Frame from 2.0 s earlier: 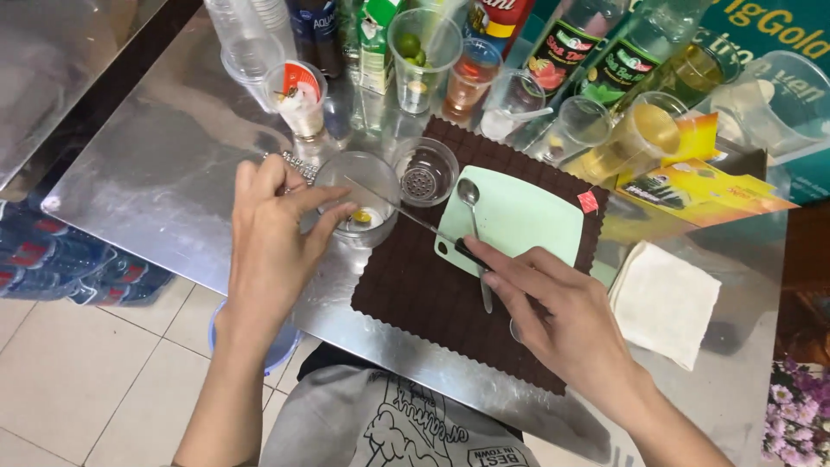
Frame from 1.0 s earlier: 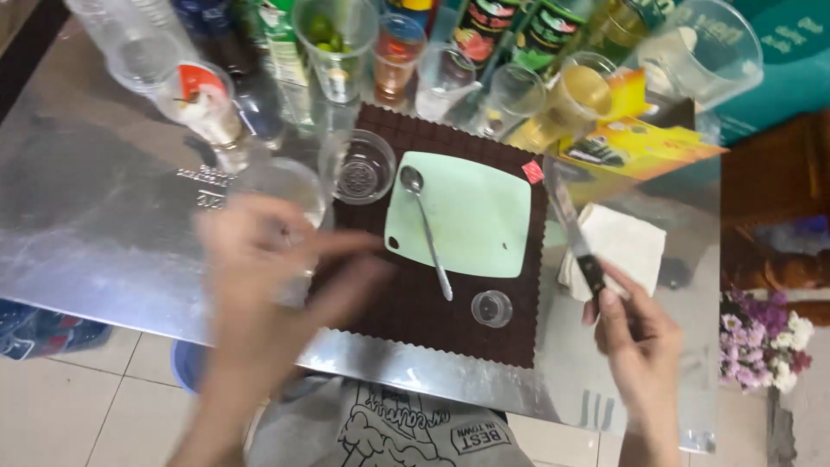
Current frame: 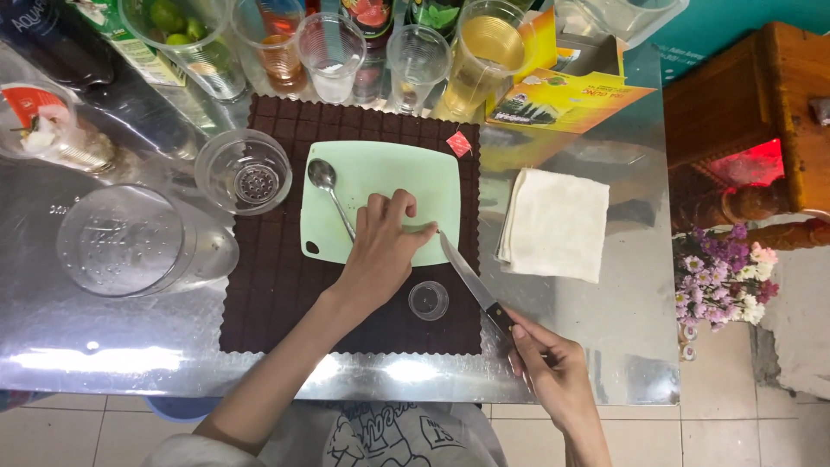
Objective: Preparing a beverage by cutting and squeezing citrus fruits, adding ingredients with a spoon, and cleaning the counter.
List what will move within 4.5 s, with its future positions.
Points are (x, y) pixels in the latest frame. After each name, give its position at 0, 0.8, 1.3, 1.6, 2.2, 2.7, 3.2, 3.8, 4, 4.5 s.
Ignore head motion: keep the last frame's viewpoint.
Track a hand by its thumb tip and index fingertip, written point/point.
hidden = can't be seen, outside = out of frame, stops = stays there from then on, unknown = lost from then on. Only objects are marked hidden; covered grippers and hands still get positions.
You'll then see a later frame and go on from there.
black-handled knife: (485, 298) (480, 294) (471, 287) (400, 270) (360, 251) (529, 219) (516, 222) (483, 218) (481, 218) (443, 190)
left hand: (389, 241)/(432, 228) (390, 246)/(435, 228) (363, 240)/(410, 223) (183, 248)/(223, 203) outside/(18, 246) outside (86, 39)/(55, 23) (101, 3)/outside outside (65, 36)/outside
right hand: (518, 330)/(504, 306) (511, 329)/(500, 301) (508, 327)/(491, 297) (421, 315)/(396, 282) (351, 288)/(293, 286) (500, 258)/(516, 212) (504, 240)/(517, 216) (476, 230)/(479, 202) (475, 229)/(477, 200) (388, 174)/(381, 155)

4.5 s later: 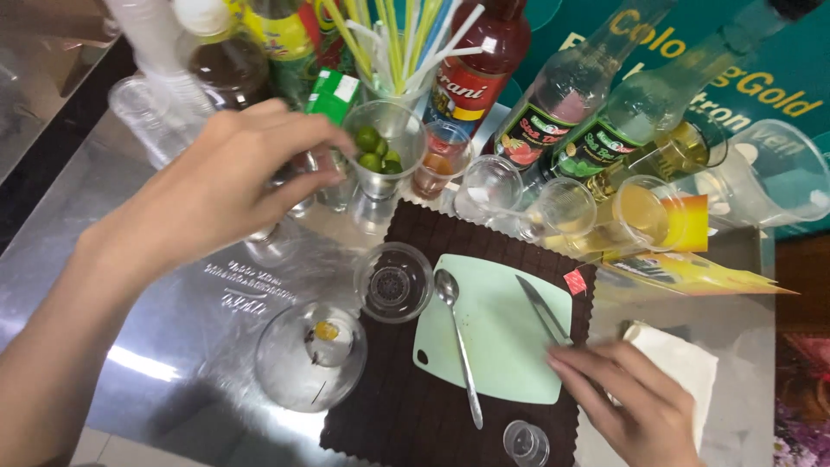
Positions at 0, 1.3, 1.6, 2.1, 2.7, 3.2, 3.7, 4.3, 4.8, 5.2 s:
black-handled knife: (562, 339) (563, 347) (563, 347) (563, 347) (563, 347) (579, 353) (591, 362) (618, 384) (587, 378) (584, 357)
small halved citrus fruit: hidden hidden hidden (385, 176) (576, 365) (552, 378) (547, 376) (570, 368) (596, 358) (584, 352)
left hand: (333, 198)/(347, 170) (55, 435)/(34, 371) (69, 430)/(36, 360) outside/(89, 444) (508, 422)/(512, 400) (523, 389)/(524, 382) (542, 386)/(544, 361) (574, 383)/(565, 355) (592, 365)/(583, 342) (582, 358)/(575, 331)
right hand: (562, 361)/(561, 343) (369, 191)/(378, 187) (355, 181)/(367, 182) (392, 166)/(398, 164) (590, 361)/(588, 356) (602, 383)/(608, 362) (611, 405)/(614, 381) (633, 418)/(602, 381) (604, 406)/(609, 360) (600, 392)/(599, 354)

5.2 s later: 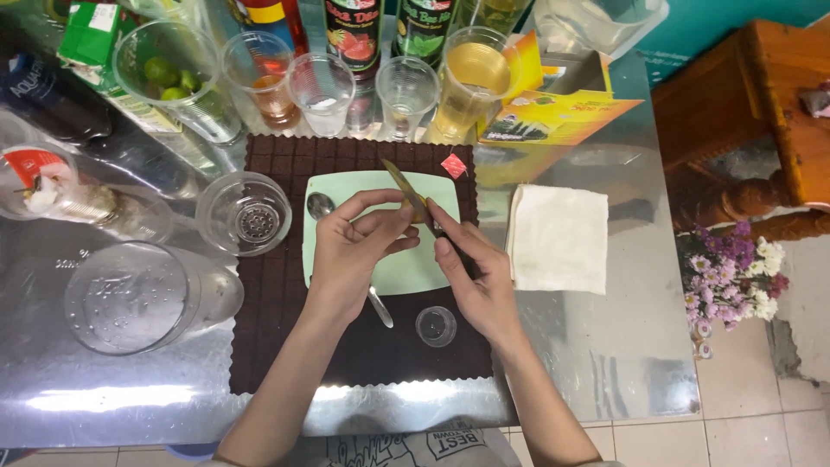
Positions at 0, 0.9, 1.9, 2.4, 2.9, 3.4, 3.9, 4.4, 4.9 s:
black-handled knife: (427, 217) (419, 228) (424, 226) (358, 269) (159, 294) (152, 302) (129, 316) (126, 312) (114, 309)
small halved citrus fruit: (414, 208) (409, 210) (419, 218) (321, 241) (47, 319) (18, 320) (18, 328) (11, 334) (49, 336)
left hand: (411, 213)/(409, 194) (406, 217)/(403, 200) (416, 226)/(411, 207) (319, 257)/(310, 233) (68, 337)/(52, 308) (40, 340)/(17, 308) (35, 338)/(23, 306) (33, 345)/(15, 310) (60, 344)/(45, 308)
right hand: (439, 241)/(433, 207) (429, 245)/(420, 206) (437, 249)/(431, 219) (368, 295)/(356, 248) (158, 350)/(154, 281) (149, 352)/(148, 280) (123, 361)/(115, 295) (121, 360)/(115, 296) (114, 356)/(98, 288)

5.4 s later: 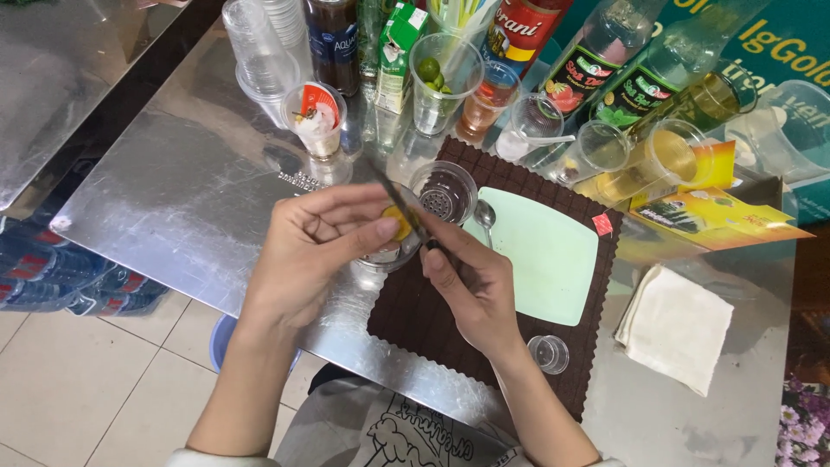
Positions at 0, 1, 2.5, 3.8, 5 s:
small halved citrus fruit: (396, 223) (403, 207) (412, 225) (413, 212) (411, 205)
left hand: (394, 236)/(394, 199) (397, 222)/(396, 188) (408, 241)/(412, 206) (398, 217)/(401, 193) (406, 211)/(399, 180)
right hand: (426, 259)/(416, 214) (425, 255)/(426, 202) (437, 257)/(432, 220) (432, 254)/(434, 206) (427, 250)/(431, 202)

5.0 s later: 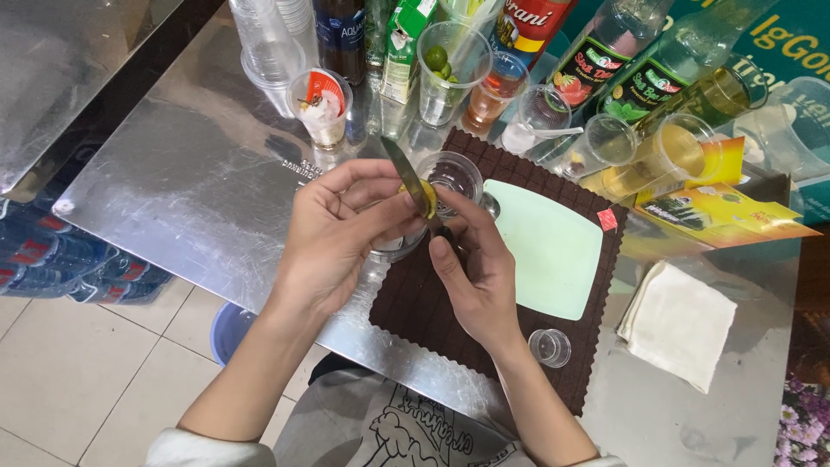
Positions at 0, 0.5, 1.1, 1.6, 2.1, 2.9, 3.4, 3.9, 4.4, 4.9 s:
black-handled knife: (427, 210) (424, 197) (423, 197) (422, 197) (424, 204) (444, 179) (430, 194) (438, 198) (430, 192) (429, 187)
small halved citrus fruit: (419, 197) (417, 185) (414, 186) (413, 190) (413, 198) (424, 174) (418, 169) (431, 178) (420, 167) (415, 166)
left hand: (414, 203)/(408, 172) (406, 197)/(401, 172) (403, 198)/(399, 171) (403, 203)/(400, 176) (403, 208)/(404, 178) (421, 207)/(426, 171) (408, 178)/(405, 152) (418, 188)/(416, 166) (402, 177)/(398, 155) (409, 181)/(408, 154)
right hand: (434, 243)/(439, 195) (434, 229)/(438, 176) (434, 233)/(439, 180) (435, 233)/(437, 175) (439, 238)/(431, 186) (450, 225)/(449, 171) (438, 230)/(441, 181) (445, 229)/(451, 176) (442, 227)/(449, 173) (439, 223)/(440, 169)

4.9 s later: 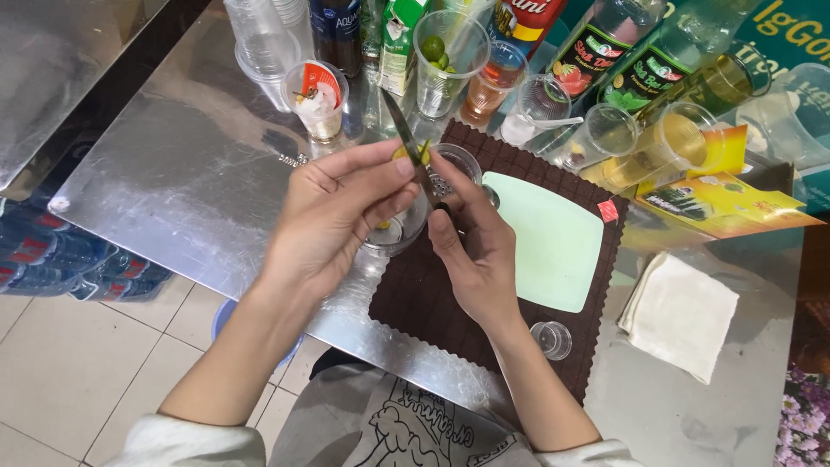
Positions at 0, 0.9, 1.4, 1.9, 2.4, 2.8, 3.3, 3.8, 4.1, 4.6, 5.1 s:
small halved citrus fruit: (410, 157) (411, 160) (411, 187) (422, 165) (414, 157) (392, 138) (405, 152) (394, 155) (401, 169) (398, 172) (408, 189)
left hand: (404, 172)/(403, 145) (406, 180)/(402, 154) (394, 197)/(397, 180) (407, 182)/(404, 162) (400, 173)/(399, 157) (383, 161)/(378, 138) (393, 172)/(386, 148) (386, 177)/(381, 146) (390, 179)/(386, 152) (390, 184)/(390, 157) (395, 197)/(400, 168)

